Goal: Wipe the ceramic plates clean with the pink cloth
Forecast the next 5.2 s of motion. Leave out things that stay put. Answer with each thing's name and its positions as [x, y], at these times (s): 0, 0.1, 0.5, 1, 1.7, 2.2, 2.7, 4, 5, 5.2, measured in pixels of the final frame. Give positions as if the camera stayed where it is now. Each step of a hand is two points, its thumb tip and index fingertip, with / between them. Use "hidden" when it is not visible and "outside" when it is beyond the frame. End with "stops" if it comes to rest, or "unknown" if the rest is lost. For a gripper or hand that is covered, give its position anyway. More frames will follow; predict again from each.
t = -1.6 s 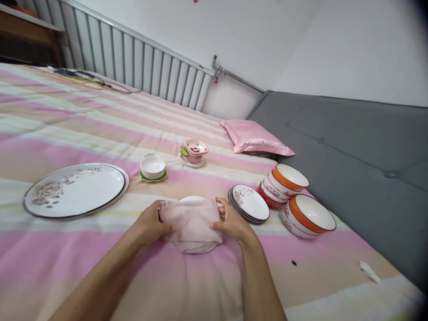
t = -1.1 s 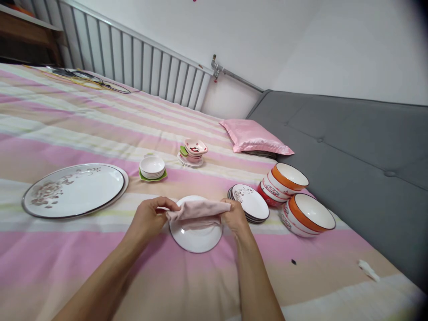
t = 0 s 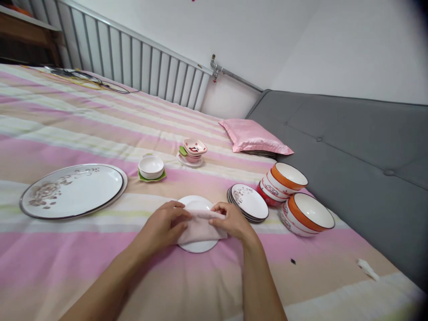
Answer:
pink cloth: [201, 226] [199, 222] [200, 209] [185, 232] [199, 236] [184, 219] [215, 205] [211, 194] [228, 190] [228, 192]
round white floral plate: [196, 224] [196, 224] [196, 224] [196, 224] [196, 224] [196, 224] [193, 224] [202, 219] [210, 220] [211, 220]
left hand: [186, 222]/[191, 218] [185, 212]/[187, 212] [183, 195]/[196, 207] [192, 216]/[192, 216] [204, 236]/[210, 233] [186, 206]/[195, 201] [179, 204]/[176, 208] [202, 223]/[205, 208] [208, 243]/[201, 233] [205, 245]/[198, 234]
right hand: [211, 221]/[210, 214] [214, 215]/[215, 210] [210, 215]/[203, 209] [199, 253]/[170, 252] [202, 217]/[205, 205] [192, 230]/[176, 198] [221, 212]/[215, 195] [200, 206]/[206, 182] [235, 189]/[228, 179] unknown

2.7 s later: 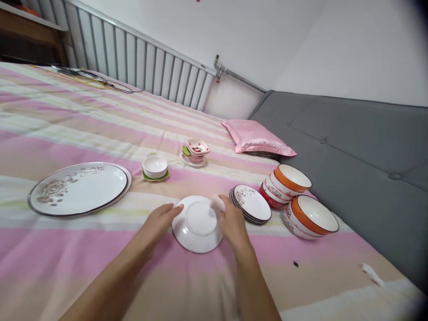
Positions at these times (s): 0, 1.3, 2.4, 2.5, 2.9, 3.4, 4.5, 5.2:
pink cloth: [218, 205] [215, 195] [232, 191] [232, 193] [230, 198] [184, 224] [223, 192] [171, 218]
round white floral plate: [198, 224] [208, 219] [215, 220] [217, 220] [210, 224] hidden [187, 203] [182, 201]
left hand: [183, 204]/[180, 207] [207, 223]/[210, 208] [212, 243]/[206, 233] [210, 245]/[203, 233] [204, 245]/[205, 223] [178, 242]/[179, 244] [181, 198]/[173, 182] [153, 186]/[176, 186]
right hand: [224, 212]/[218, 195] [205, 206]/[211, 182] [239, 190]/[232, 180] unknown

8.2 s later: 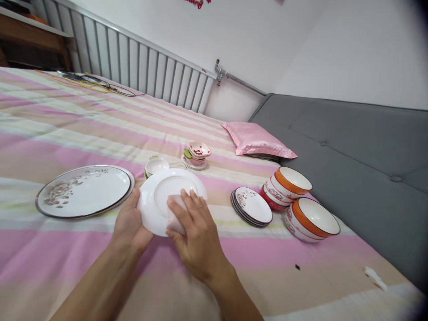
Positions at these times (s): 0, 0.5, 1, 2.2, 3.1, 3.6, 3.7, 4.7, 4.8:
pink cloth: [176, 214] [179, 215] [224, 201] [178, 216] [194, 213] [236, 202] [242, 200] [235, 213] [234, 197]
round white floral plate: [173, 202] [200, 212] [204, 230] [184, 189] [200, 211] [219, 218] [215, 219] [200, 213] [194, 212]
left hand: [144, 189]/[158, 180] [175, 201]/[186, 197] [192, 206]/[202, 206] [148, 188]/[170, 179] [189, 203]/[201, 199] [219, 238]/[228, 229] [225, 250]/[229, 227] [189, 203]/[192, 203] [183, 201]/[185, 202]
right hand: [170, 229]/[171, 201] [171, 231]/[170, 201] [219, 201]/[222, 180] [168, 232]/[166, 204] [190, 219]/[196, 190] unknown

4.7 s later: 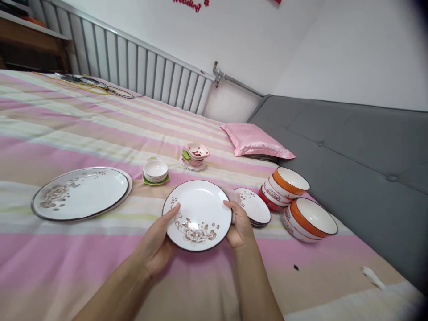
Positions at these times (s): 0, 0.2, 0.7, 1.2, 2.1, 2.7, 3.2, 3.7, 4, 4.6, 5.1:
pink cloth: [233, 214] [232, 198] [207, 209] [196, 202] [179, 223] [207, 205] [215, 197] [198, 204] [188, 216] [184, 218] [203, 205]
round white floral plate: [197, 215] [191, 213] [194, 220] [204, 228] [178, 202] [185, 206] [199, 222] [207, 232] [205, 230] [188, 209] [183, 208]
left hand: [186, 205]/[190, 205] [180, 203]/[183, 203] [187, 210]/[195, 208] [187, 212]/[199, 208] [149, 195]/[171, 190] [159, 196]/[174, 191] [180, 205]/[195, 204] [188, 211]/[203, 208] [183, 209]/[199, 203] [161, 197]/[178, 194] [158, 195]/[174, 193]
right hand: [223, 201]/[215, 194] [226, 194]/[227, 187] [197, 209]/[215, 191] [193, 210]/[200, 187] [174, 233]/[166, 216] [202, 205]/[206, 188] [212, 200]/[219, 184] [193, 212]/[201, 185] [184, 221]/[185, 194] [181, 231]/[173, 207] [201, 212]/[198, 194]

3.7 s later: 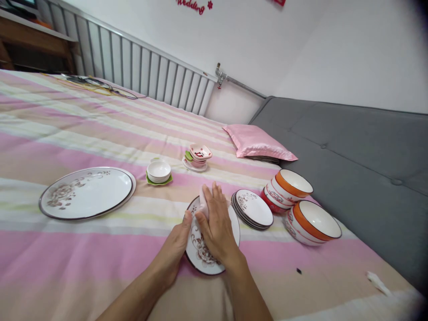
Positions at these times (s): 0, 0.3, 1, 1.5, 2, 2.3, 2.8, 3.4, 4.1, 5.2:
pink cloth: [202, 205] [193, 217] [188, 218] [207, 206] [227, 212] [205, 235] [203, 239] [199, 240] [218, 220] [187, 237]
round white floral plate: [211, 233] [210, 231] [192, 210] [188, 208] [183, 202] [177, 198] [181, 200] [179, 201] [191, 220] [193, 234]
left hand: [193, 212]/[207, 209] [187, 209]/[203, 204] [166, 198]/[182, 194] [163, 196]/[179, 193] [152, 192]/[166, 187] [145, 190]/[161, 183] [149, 191]/[167, 185] [160, 196]/[170, 191] [175, 201]/[183, 202] [179, 205]/[191, 218]
right hand: [197, 213]/[206, 186] [189, 222]/[189, 194] [185, 231]/[177, 208] [205, 213]/[202, 195] [225, 205]/[218, 202] [203, 207]/[191, 221] [198, 213]/[187, 219] [193, 214]/[184, 220] [225, 202]/[209, 208] [190, 248]/[178, 241]

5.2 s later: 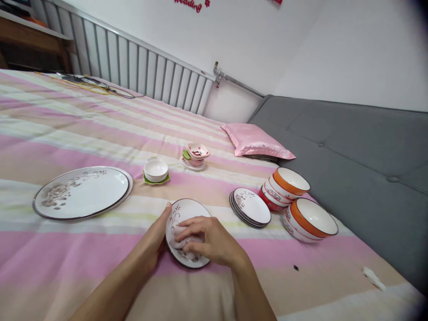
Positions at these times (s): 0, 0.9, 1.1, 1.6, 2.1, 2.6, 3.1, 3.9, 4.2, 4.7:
pink cloth: [183, 235] [197, 219] [201, 228] [183, 239] [182, 215] [198, 217] [192, 243] [188, 212] [202, 227] [186, 243]
right hand: [186, 247]/[173, 239] [198, 215]/[193, 210] [197, 236]/[193, 217] [194, 250]/[171, 224] [190, 223]/[176, 206] [205, 226]/[193, 210] [197, 257]/[185, 231] [197, 221]/[184, 207] [213, 236]/[195, 222] [204, 253]/[176, 241]

